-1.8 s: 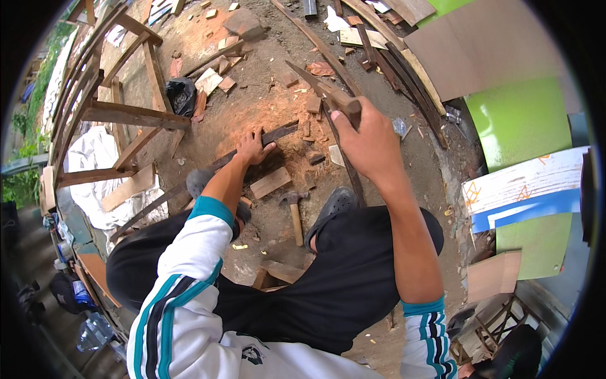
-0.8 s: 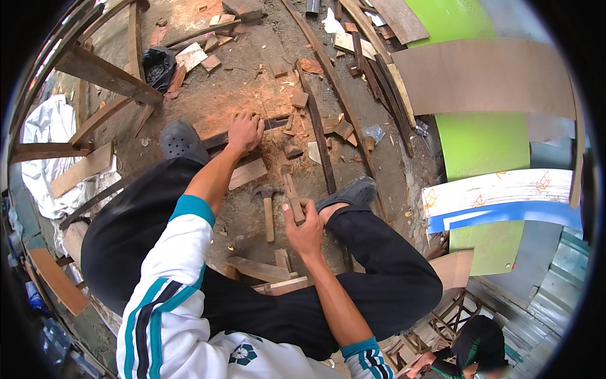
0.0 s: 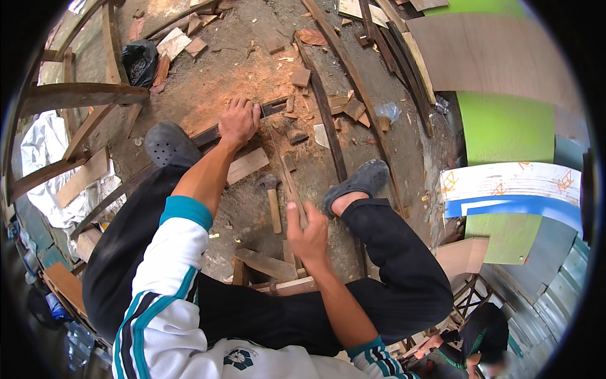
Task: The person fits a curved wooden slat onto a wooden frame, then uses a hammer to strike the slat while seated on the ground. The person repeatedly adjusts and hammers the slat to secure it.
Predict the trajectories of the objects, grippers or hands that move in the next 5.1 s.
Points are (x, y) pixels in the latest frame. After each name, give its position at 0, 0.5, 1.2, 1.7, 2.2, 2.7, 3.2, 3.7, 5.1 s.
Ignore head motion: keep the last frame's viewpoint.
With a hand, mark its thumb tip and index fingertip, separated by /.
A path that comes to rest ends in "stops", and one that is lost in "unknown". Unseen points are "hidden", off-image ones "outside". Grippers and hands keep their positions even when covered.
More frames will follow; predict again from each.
hand saw with wooden handle: (284, 171) (278, 160) (297, 180) (290, 187) (324, 208) (294, 179) (288, 184) (284, 175) (273, 128)
left hand: (259, 106)/(250, 108) (255, 105)/(249, 108) (244, 98)/(244, 97) (240, 129)/(231, 108) (236, 124)/(233, 107) (256, 107)/(248, 101) (256, 100)/(247, 105) (256, 101)/(245, 107) (252, 100)/(244, 111)
right hand: (290, 205)/(295, 214) (287, 196)/(293, 208) (310, 231)/(313, 241) (300, 231)/(304, 241) (324, 252)/(323, 258) (306, 227)/(311, 237) (297, 236)/(302, 247) (294, 233)/(301, 244) (279, 165)/(282, 173)

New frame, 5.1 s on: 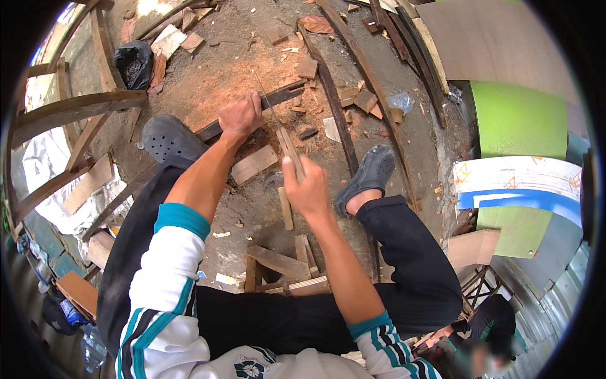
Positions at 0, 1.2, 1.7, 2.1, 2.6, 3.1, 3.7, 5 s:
hand saw with wooden handle: (279, 128) (283, 150) (299, 185) (290, 172) (279, 127) (305, 196) (278, 126) (299, 186)
right hand: (287, 168)/(291, 175) (295, 185)/(297, 194) (305, 212)/(305, 221) (297, 202)/(297, 208) (289, 167)/(293, 179) (308, 213)/(310, 224) (293, 170)/(297, 183) (306, 223)/(305, 229)

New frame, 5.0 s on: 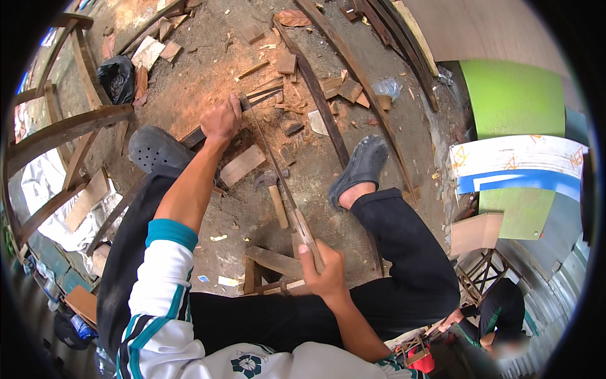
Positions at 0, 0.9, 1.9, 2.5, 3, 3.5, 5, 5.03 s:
hand saw with wooden handle: (284, 185) (273, 154) (266, 148) (278, 170) (262, 126) (262, 142) (277, 180) (280, 191)
right hand: (294, 222)/(294, 228) (279, 180)/(283, 191) (279, 193)/(282, 200) (284, 203)/(285, 211) (273, 167)/(277, 178) (276, 183)/(279, 193) (286, 237)/(288, 237) (295, 254)/(296, 253)

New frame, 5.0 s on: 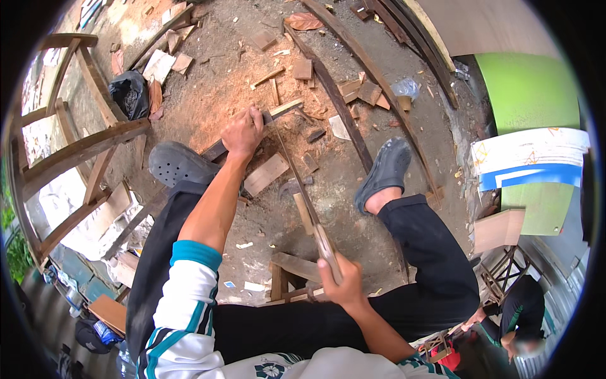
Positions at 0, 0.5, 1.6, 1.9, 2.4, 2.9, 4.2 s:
hand saw with wooden handle: (305, 197) (303, 193) (299, 189) (285, 141) (294, 128) (337, 197) (401, 233)
left hand: (254, 110)/(252, 109) (255, 101)/(250, 108) (264, 132)/(243, 124) (263, 123)/(243, 118) (270, 124)/(248, 115) (260, 125)/(239, 104) (269, 96)/(256, 104)
right hand: (322, 260)/(323, 258) (313, 240)/(314, 242) (312, 238)/(318, 245) (293, 168)/(299, 180) (291, 157)/(298, 167) (338, 234)/(351, 239) (392, 269)/(415, 266)

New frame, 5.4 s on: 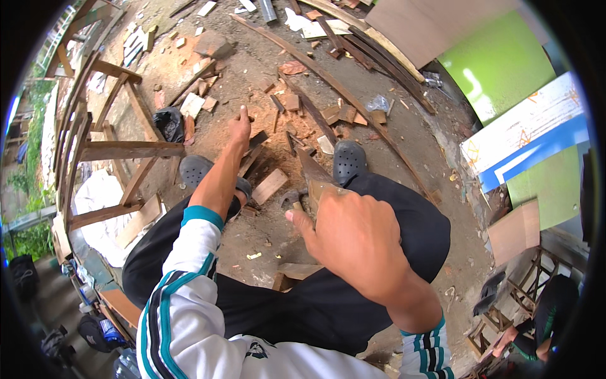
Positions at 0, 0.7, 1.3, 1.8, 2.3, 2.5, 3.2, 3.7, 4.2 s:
hand saw with wooden handle: (314, 175) (299, 171) (283, 132) (283, 133) (286, 140) (287, 143) (291, 152) stops
long dark wooden slat: (216, 169) (193, 200) (127, 166) (41, 291) (100, 295) (119, 248) (94, 124) (95, 104) (95, 100)
left hand: (244, 106)/(252, 119) (228, 181)/(216, 171) (143, 125)/(131, 121) unknown
right hand: (293, 217)/(335, 222) (270, 205)/(308, 188) (265, 188)/(284, 162) (260, 162)/(267, 154) (150, 234)/(119, 218) (171, 177)/(144, 163) (126, 89)/(123, 66) (110, 72)/(118, 50) (116, 58)/(123, 40)

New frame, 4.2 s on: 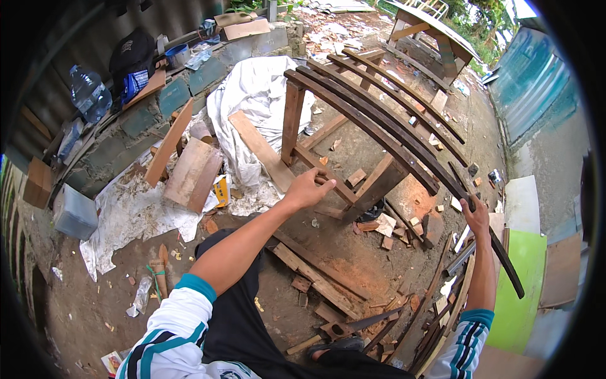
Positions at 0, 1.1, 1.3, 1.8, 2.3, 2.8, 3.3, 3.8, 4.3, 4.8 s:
long dark wooden slat: (424, 154) (425, 167) (425, 167) (421, 164) (420, 162) (422, 163) (419, 162) (418, 161) stops
left hand: (334, 183)/(321, 173) (405, 137)/(396, 116) stops
right hand: (461, 199)/(470, 197) (451, 205)/(461, 199) (445, 197)/(455, 187) (437, 188)/(445, 183) (439, 189)/(447, 180) (440, 189)/(447, 179) (437, 178)/(440, 172) (426, 172)/(431, 170) stops

